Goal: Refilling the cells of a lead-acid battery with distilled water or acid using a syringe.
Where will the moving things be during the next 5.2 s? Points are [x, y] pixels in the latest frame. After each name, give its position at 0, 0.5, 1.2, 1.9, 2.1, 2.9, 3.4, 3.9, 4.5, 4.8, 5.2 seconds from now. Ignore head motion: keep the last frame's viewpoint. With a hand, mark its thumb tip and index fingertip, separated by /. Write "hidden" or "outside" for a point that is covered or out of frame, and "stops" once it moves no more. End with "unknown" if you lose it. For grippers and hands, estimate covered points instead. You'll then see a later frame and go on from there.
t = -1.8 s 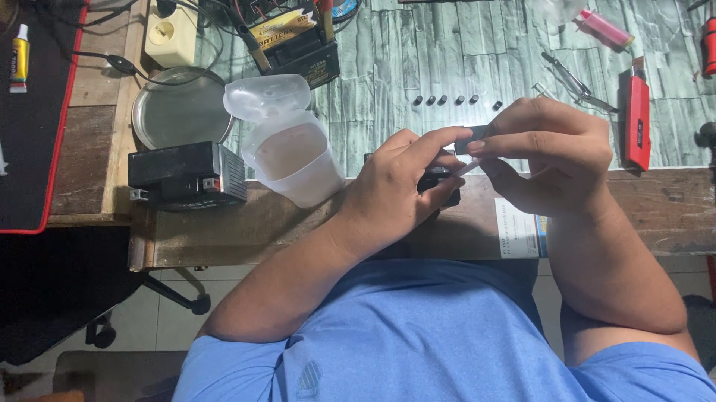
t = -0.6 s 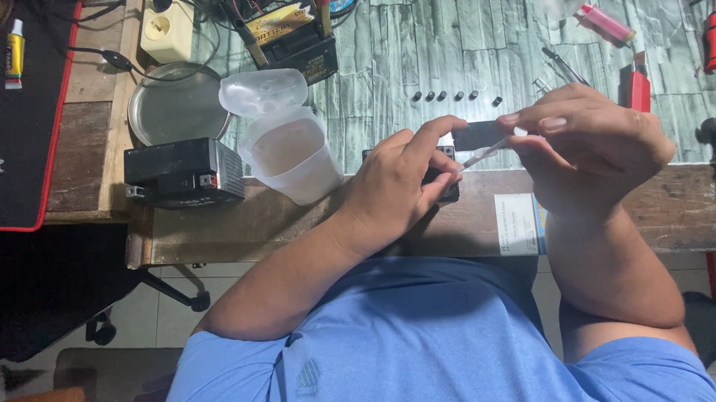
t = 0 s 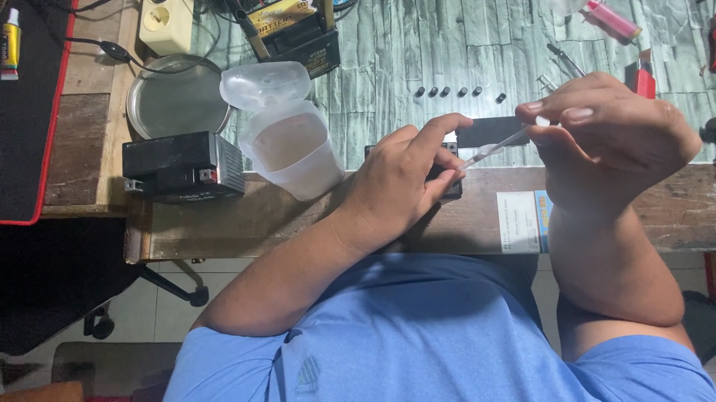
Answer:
slim clear syringe: [484, 153] [482, 150] [481, 153] [489, 153] [489, 151] [484, 153] [478, 154] [505, 131] [382, 70] [307, 105] [309, 103]
left hand: [452, 176]/[468, 120] [450, 177]/[464, 112] [458, 171]/[467, 111] [457, 177]/[470, 121] [455, 177]/[469, 118] [453, 175]/[470, 118] [467, 190]/[468, 121] [363, 253]/[333, 231] [320, 184]/[208, 142] [313, 183]/[212, 139] [304, 187]/[210, 141]
right hand: [533, 132]/[576, 119] [477, 163]/[510, 101] [479, 155]/[513, 101] [538, 132]/[556, 111] [547, 132]/[573, 102] [486, 169]/[545, 105] [485, 168]/[518, 119] [526, 125]/[593, 69] [409, 40]/[423, 13] [323, 91]/[343, 58] [329, 78]/[351, 46]

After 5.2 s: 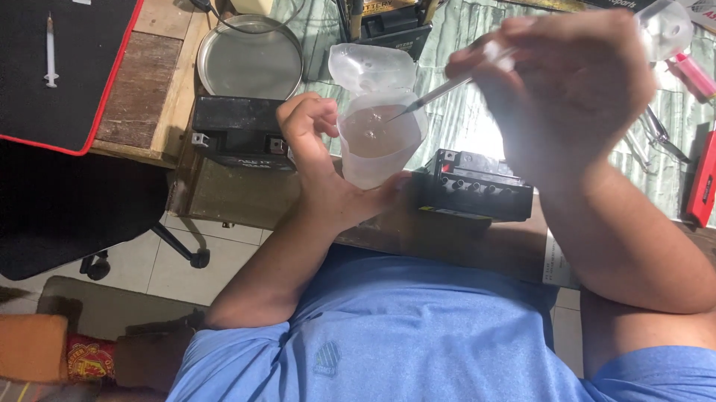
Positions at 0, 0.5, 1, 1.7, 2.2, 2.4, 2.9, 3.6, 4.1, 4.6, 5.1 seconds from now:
slim clear syringe: [453, 85] [688, 131] [610, 170] [608, 174] [602, 179] [577, 183] [565, 186] [572, 180] [580, 176] stops
translucent plastic flip-lid container: [379, 138] [393, 130] stops
left hand: [402, 168]/[328, 100] [432, 279]/[413, 267] [554, 258]/[574, 162] [558, 232]/[570, 163] [527, 232]/[575, 155] [528, 194]/[572, 152] [540, 199]/[579, 170] [534, 195]/[582, 139] [533, 191]/[567, 153] [533, 192]/[567, 157] [535, 191]/[566, 160]
right hand: [479, 65]/[533, 37] outside/[699, 78] [643, 168]/[693, 148] [622, 179]/[662, 164] [610, 186]/[645, 169] [582, 190]/[612, 170] [565, 195]/[592, 175] [592, 178]/[639, 179] [629, 166]/[693, 171] [630, 165]/[700, 178] [656, 158]/outside

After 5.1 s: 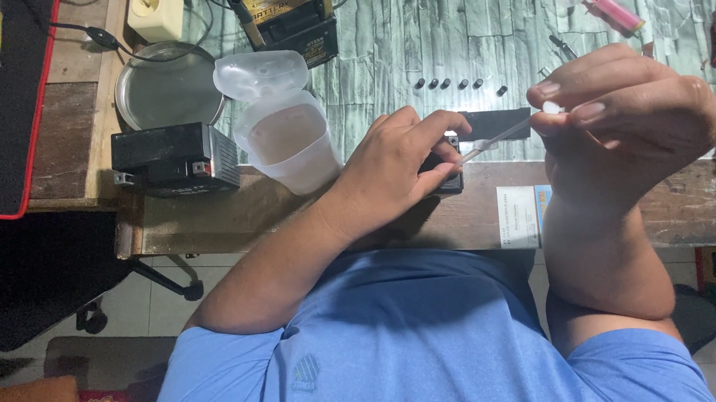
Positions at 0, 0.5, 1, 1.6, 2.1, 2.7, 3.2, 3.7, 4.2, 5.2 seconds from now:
left hand: [451, 168]/[466, 133] [452, 168]/[463, 132] [448, 168]/[457, 124] [452, 170]/[458, 126] [459, 175]/[465, 129] [452, 174]/[450, 153] [456, 172]/[454, 150] [453, 175]/[447, 163] [450, 173]/[462, 116] [463, 184]/[453, 119]
right hand: [534, 115]/[597, 114] [567, 137]/[597, 80] [570, 95]/[470, 107] [551, 79]/[455, 124] [540, 120]/[460, 137] [557, 115]/[456, 135] [553, 111]/[456, 134] [557, 114]/[454, 133] [554, 108]/[451, 130] [551, 104]/[454, 125]

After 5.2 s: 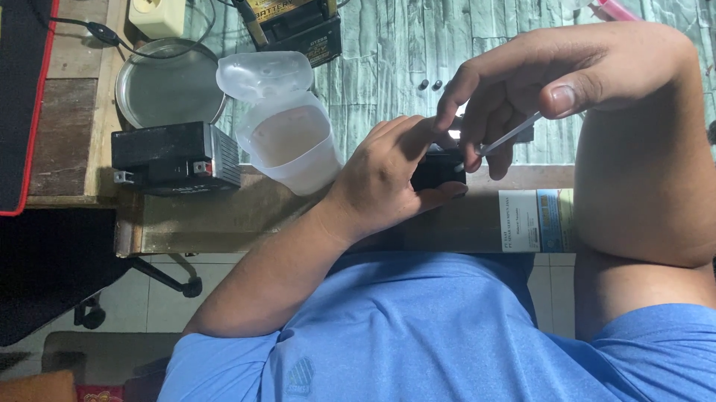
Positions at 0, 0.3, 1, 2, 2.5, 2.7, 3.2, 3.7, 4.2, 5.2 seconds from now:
slim clear syringe: [486, 150] [486, 150] [488, 149] [489, 149] [487, 149] [487, 150] [485, 149] [485, 149] [492, 150] [451, 54]
left hand: [464, 186]/[454, 120] [465, 186]/[456, 125] [458, 184]/[455, 118] [465, 185]/[441, 94] [461, 188]/[434, 90] [457, 189]/[435, 93] [461, 191]/[435, 95] [463, 188]/[439, 95] [456, 194]/[437, 96] [303, 199]/[217, 156]
right hand: [555, 106]/[455, 127] [552, 106]/[455, 125] [552, 109]/[456, 124] [555, 106]/[459, 117] [549, 103]/[462, 119] [549, 100]/[462, 115] [553, 105]/[461, 120] [550, 100]/[462, 115] [572, 100]/[466, 125] outside

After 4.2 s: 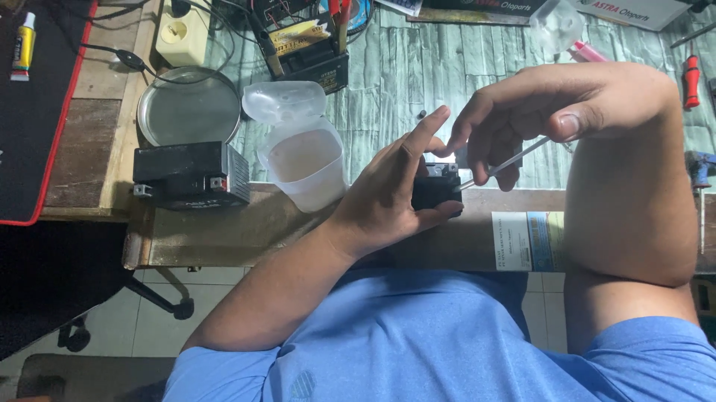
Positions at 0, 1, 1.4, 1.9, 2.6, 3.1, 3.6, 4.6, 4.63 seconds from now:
slim clear syringe: [492, 171] [458, 86] [381, 105] [379, 104] [375, 112] [371, 123] [427, 105] [508, 166] [507, 166]
left hand: [457, 211]/[443, 122] [320, 211]/[243, 169] [341, 184]/[245, 138] [339, 178]/[248, 134] [336, 177]/[250, 133] [338, 174]/[250, 130] [313, 239]/[221, 162] [486, 236]/[496, 166] [483, 234]/[493, 167]
right hand: [563, 129]/[468, 148] [612, 31]/outside [517, 13]/[398, 20] [489, 23]/[399, 17] [442, 68]/[397, 22] [420, 98]/[400, 46] [493, 94]/[487, 64] [556, 162]/[535, 148] [558, 163]/[537, 148]

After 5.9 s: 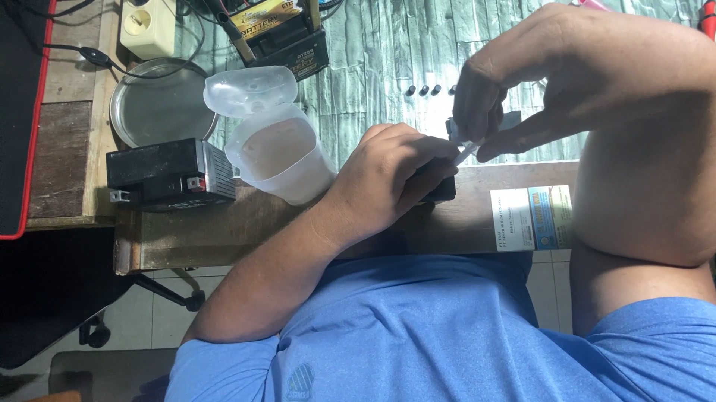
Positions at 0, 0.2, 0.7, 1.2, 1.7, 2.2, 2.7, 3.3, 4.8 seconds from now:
left hand: [448, 174]/[454, 160] [447, 182]/[455, 160] [454, 175]/[458, 125] [443, 176]/[455, 124] stops
right hand: [499, 157]/[474, 137] [505, 154]/[484, 145] [512, 142]/[490, 128] [510, 131]/[504, 99] [538, 118]/[512, 107] [531, 116]/[545, 93] [534, 121]/[533, 101] [542, 123]/[546, 109] [539, 128]/[542, 125]

